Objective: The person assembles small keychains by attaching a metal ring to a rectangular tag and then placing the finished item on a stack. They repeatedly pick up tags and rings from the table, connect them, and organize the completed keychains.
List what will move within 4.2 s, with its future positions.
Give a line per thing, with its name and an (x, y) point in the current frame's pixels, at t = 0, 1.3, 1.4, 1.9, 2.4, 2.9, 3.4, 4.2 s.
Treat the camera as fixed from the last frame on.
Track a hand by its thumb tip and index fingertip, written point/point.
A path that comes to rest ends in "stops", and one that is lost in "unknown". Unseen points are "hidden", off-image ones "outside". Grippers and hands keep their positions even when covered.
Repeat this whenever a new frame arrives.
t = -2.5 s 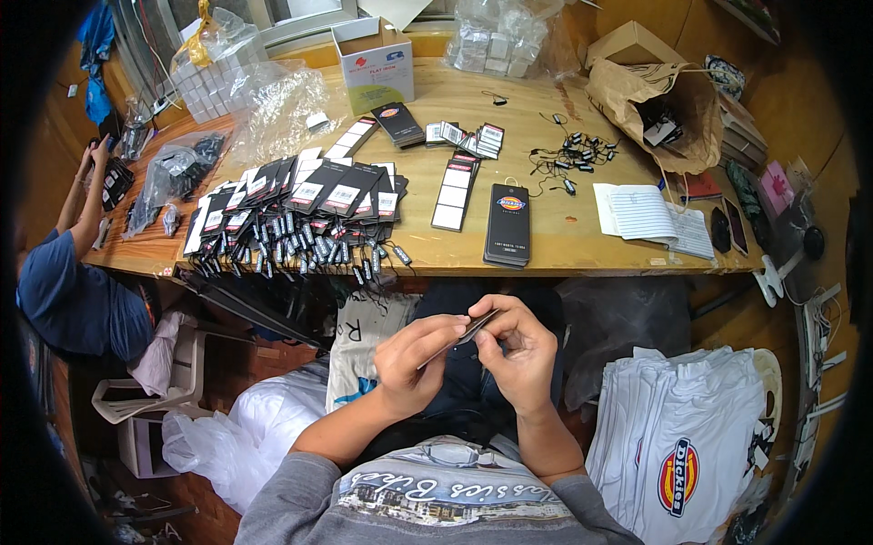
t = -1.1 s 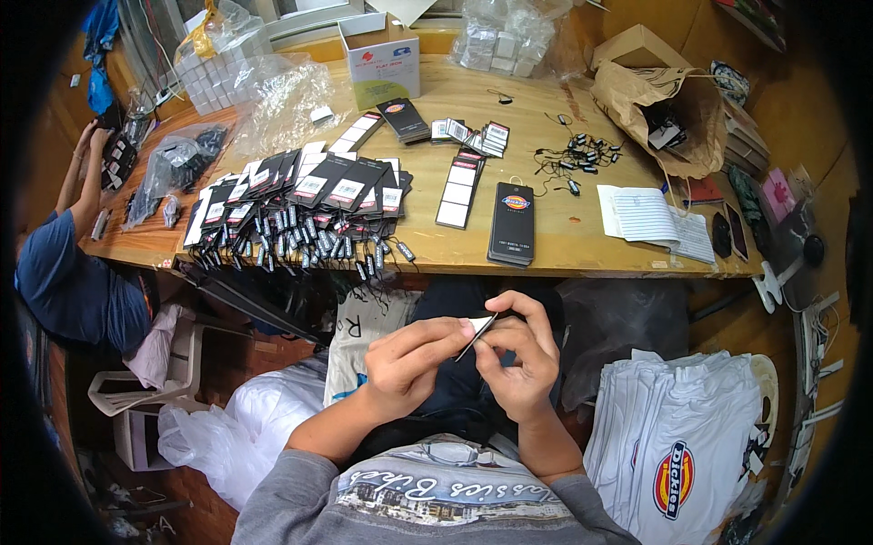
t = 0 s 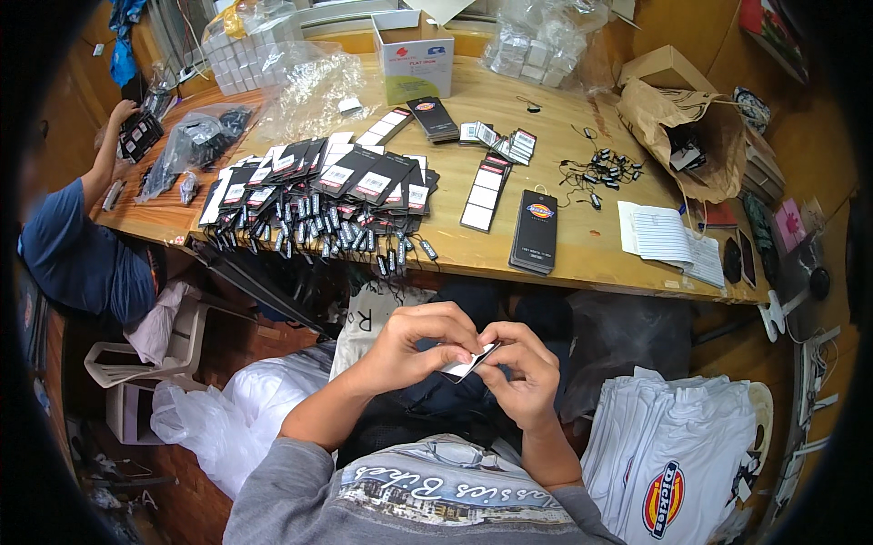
bundle of hang tags with cord: (469, 362) (474, 366) (475, 366) (485, 367) (466, 375) (452, 382) (426, 366) (449, 344)
left hand: (469, 358)/(473, 348) (483, 342)/(491, 328) (487, 346)/(492, 324) (492, 348)/(490, 330) (496, 364)/(497, 307) (479, 378)/(471, 324) (441, 319)/(447, 304) (428, 247)/(465, 261)
right hand: (473, 366)/(486, 358) (523, 344)/(516, 343) (524, 343)/(516, 342) (521, 339)/(514, 342) (510, 345)/(505, 351) (485, 360)/(483, 368) (460, 331)/(457, 344) (461, 318)/(458, 329)

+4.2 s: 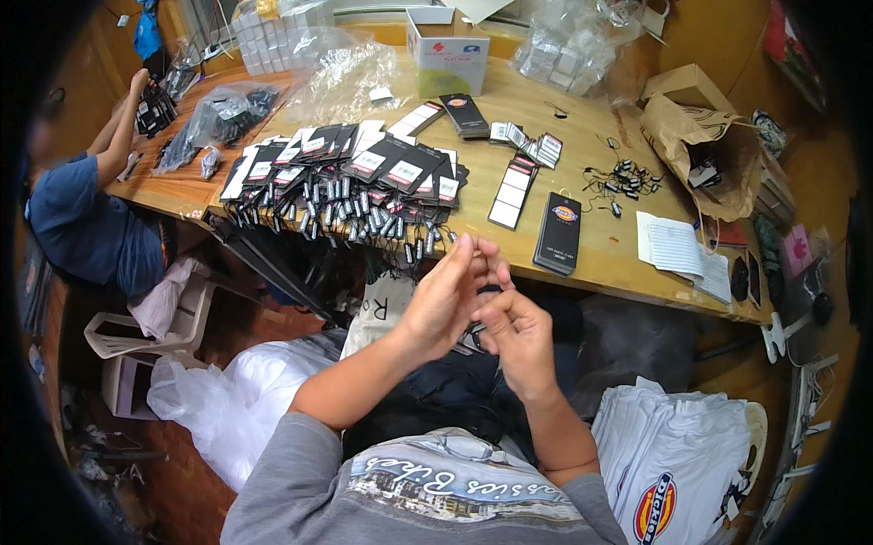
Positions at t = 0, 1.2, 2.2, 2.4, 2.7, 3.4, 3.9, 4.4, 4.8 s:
bundle of hang tags with cord: (475, 334) (378, 112) (411, 167) stops
black Dickies hang tag: (558, 232) (558, 232) (554, 230) (556, 227) (554, 160) (463, 168) (541, 170) (514, 179) (506, 195)
long white-panel tag: (510, 195) (510, 195) (511, 195) (520, 183) (533, 173) (460, 214) (541, 213) (526, 233) (515, 248)
small barcode tag: hidden hidden hidden hidden (550, 161) (550, 151) (545, 155) (515, 166) (507, 185)
black cord with seal fastener: hidden hidden hidden hidden hidden hidden hidden (595, 176) (657, 127)
left hand: (461, 237)/(495, 254) (347, 140)/(349, 127) (503, 191)/(511, 148) (517, 164)/(510, 137) (538, 134)/(535, 126) (461, 141)/(469, 139) (540, 144)/(540, 131) (510, 153)/(511, 139) (503, 172)/(505, 162)
right hand: (488, 309)/(483, 320) (407, 255)/(406, 248) (559, 250)/(562, 190) (558, 230)/(565, 184) (559, 135)/(566, 120) (556, 148)/(567, 144) (561, 129)/(566, 130) (594, 170)/(595, 169) (688, 79)/(685, 80)

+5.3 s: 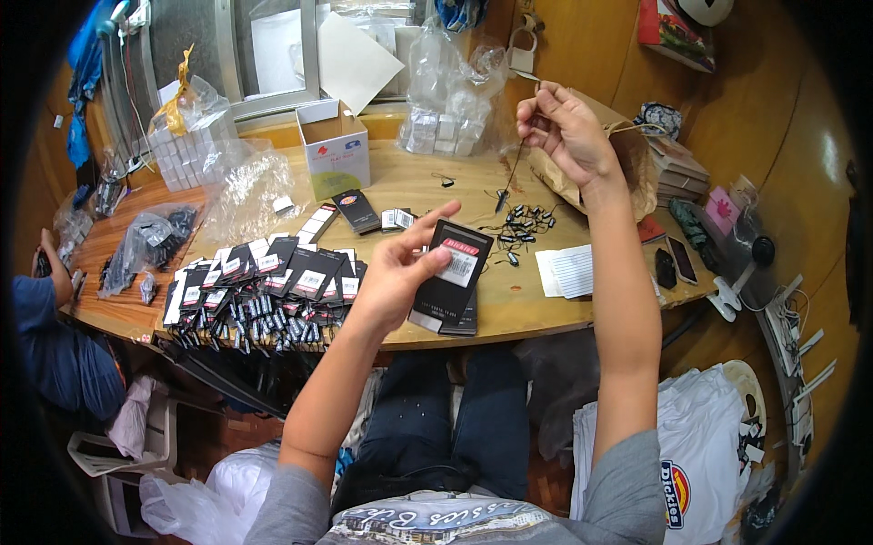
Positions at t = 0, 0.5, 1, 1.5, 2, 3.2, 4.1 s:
black Dickies hang tag: (452, 272) (448, 296) (396, 368) (418, 402) (390, 390) (405, 392) (419, 395)
long white-panel tag: (426, 320) (433, 352) (390, 412) (417, 446) (403, 416) (403, 420) hidden
small barcode tag: (457, 262) (447, 278) (395, 352) (420, 389) (408, 380) (434, 390) (432, 390)
black cord with seal fastener: (507, 184) (517, 294) (519, 395) (451, 381) hidden hidden hidden
left hand: (447, 251)/(457, 236) (435, 264)/(455, 251) (388, 346)/(395, 332) (409, 383)/(415, 377) (399, 379)/(386, 362) (404, 402)/(411, 372) (402, 405)/(422, 376)
right hand: (540, 89)/(531, 96) (474, 189)/(440, 199) (499, 356)/(488, 357) (545, 356)/(533, 356) (435, 393)/(427, 383) (441, 388)/(447, 389) (434, 397)/(442, 396)

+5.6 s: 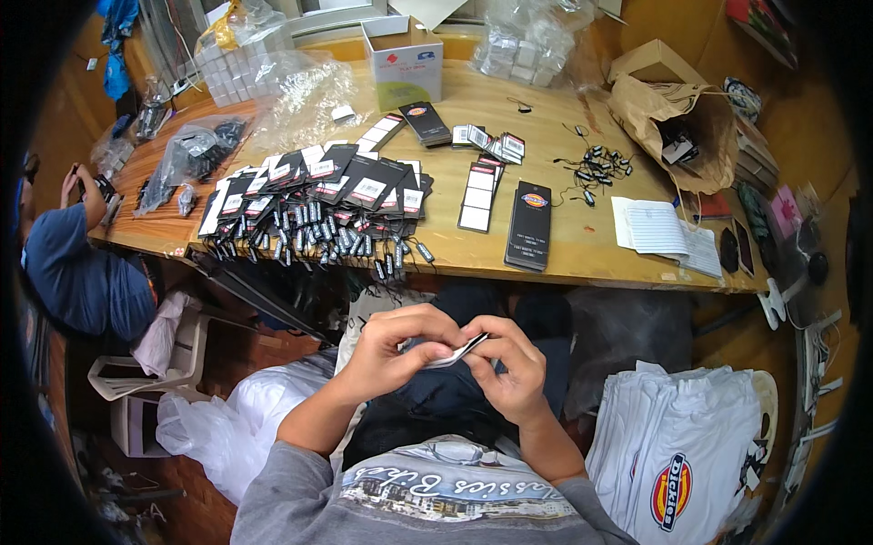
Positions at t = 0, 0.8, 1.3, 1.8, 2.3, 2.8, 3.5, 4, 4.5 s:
black Dickies hang tag: (458, 352) (448, 372) (450, 305) (352, 153) (368, 264) (390, 365) (429, 335) (456, 364) (466, 357)
long white-panel tag: (445, 361) (424, 394) (447, 314) (336, 156) hidden hidden hidden hidden hidden
small barcode tag: (469, 345) hidden hidden (362, 155) hidden hidden hidden (452, 359) (468, 357)
black cord with seal fastener: hidden hidden hidden (357, 135) hidden hidden (437, 334) (460, 340) (461, 342)
left hand: (451, 354)/(458, 341) (459, 353)/(454, 345) (299, 309)/(302, 306) (214, 176)/(223, 172) (254, 198)/(266, 194) (289, 326)/(297, 315) (407, 334)/(410, 322) (440, 341)/(427, 319) (451, 349)/(429, 327)
right hand: (464, 355)/(478, 350) (460, 376)/(471, 344) (455, 312)/(441, 286) (363, 195)/(337, 138) (404, 281)/(394, 268) (376, 384)/(359, 347) (451, 334)/(453, 327) (468, 329)/(471, 320) (467, 334)/(472, 325)

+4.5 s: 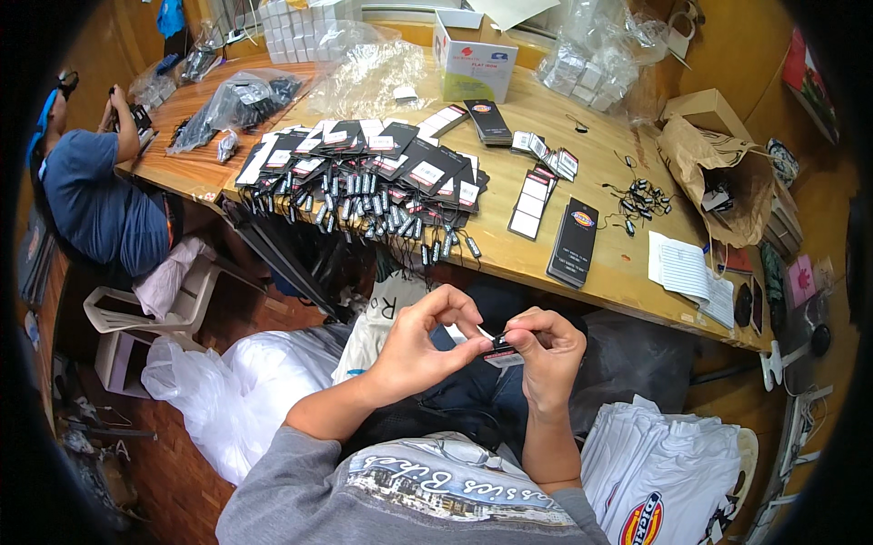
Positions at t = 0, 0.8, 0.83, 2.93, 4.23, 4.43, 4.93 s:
black Dickies hang tag: (502, 357) (482, 372) (481, 376) hidden (438, 166) stops
small barcode tag: (503, 357) (473, 376) (468, 378) hidden (438, 173) stops
black cord with seal fastener: (499, 341) (479, 354) (477, 360) hidden hidden hidden hidden
black Dickies hang tag: (574, 241) (574, 241) (574, 241) (574, 241) (571, 239) (588, 214) (537, 156)
long white-panel tag: (529, 206) (529, 206) (529, 206) (529, 206) (541, 199) (561, 172) (550, 174)
left hand: (488, 347)/(472, 321) (480, 356)/(484, 311) (474, 345)/(494, 322) (523, 149)/(526, 139) (530, 189)/(536, 151) (546, 164)/(534, 150) (535, 136)/(530, 134)
right hand: (507, 334)/(512, 326) (485, 360)/(496, 351) (484, 364)/(495, 352) unknown

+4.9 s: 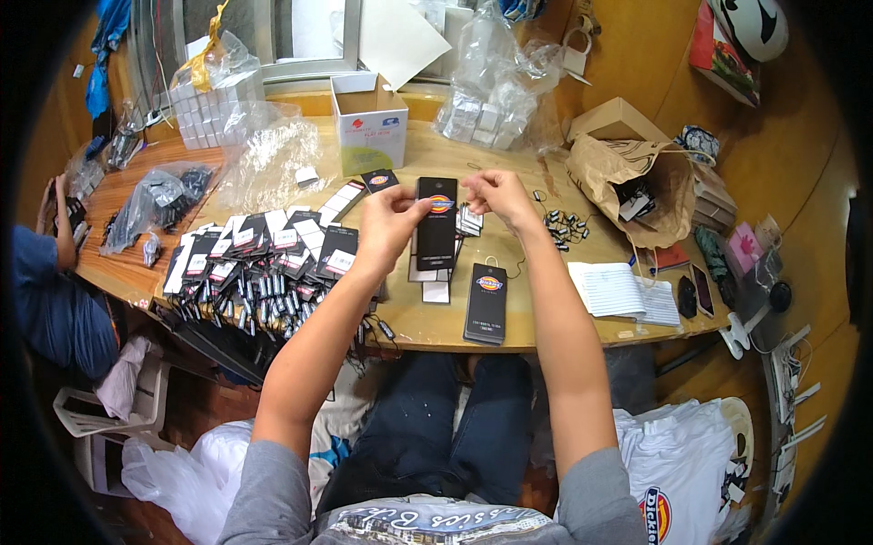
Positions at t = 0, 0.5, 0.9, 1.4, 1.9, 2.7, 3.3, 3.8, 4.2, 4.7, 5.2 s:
black Dickies hang tag: (436, 223) (418, 231) (475, 237) (445, 263) (489, 287) (468, 394) (475, 449) (444, 433) (457, 433) (428, 413) (417, 408)
long white-panel tag: (426, 270) (411, 276) (461, 288) (435, 318) (467, 331) (440, 439) (440, 484) (420, 472) (432, 470) (425, 459) hidden
small barcode tag: (471, 219) (477, 201) (477, 224) (449, 251) (493, 267) (473, 375) (481, 435) (444, 414) (459, 419) (422, 393) (430, 395)
black cord with seal fastener: hidden hidden hidden (540, 245) (561, 223) hidden hidden (488, 415) (485, 417) (481, 421) hidden
left hand: (431, 204)/(427, 202) (410, 206)/(404, 207) (467, 216)/(458, 209) (438, 241)/(431, 231) (482, 257)/(488, 250) (460, 368)/(478, 356) (467, 422)/(480, 414) (433, 408)/(447, 398) (446, 411)/(457, 400) (415, 392)/(422, 385) (421, 393)/(410, 377)
right hand: (465, 193)/(468, 188) (482, 195)/(487, 192) (492, 207)/(498, 199) (539, 233)/(541, 230) (575, 190)/(571, 193) (499, 395)/(502, 358) (467, 436)/(466, 414) (494, 419)/(496, 414) (535, 392)/(529, 385) (520, 403)/(512, 398) (457, 408)/(457, 400)

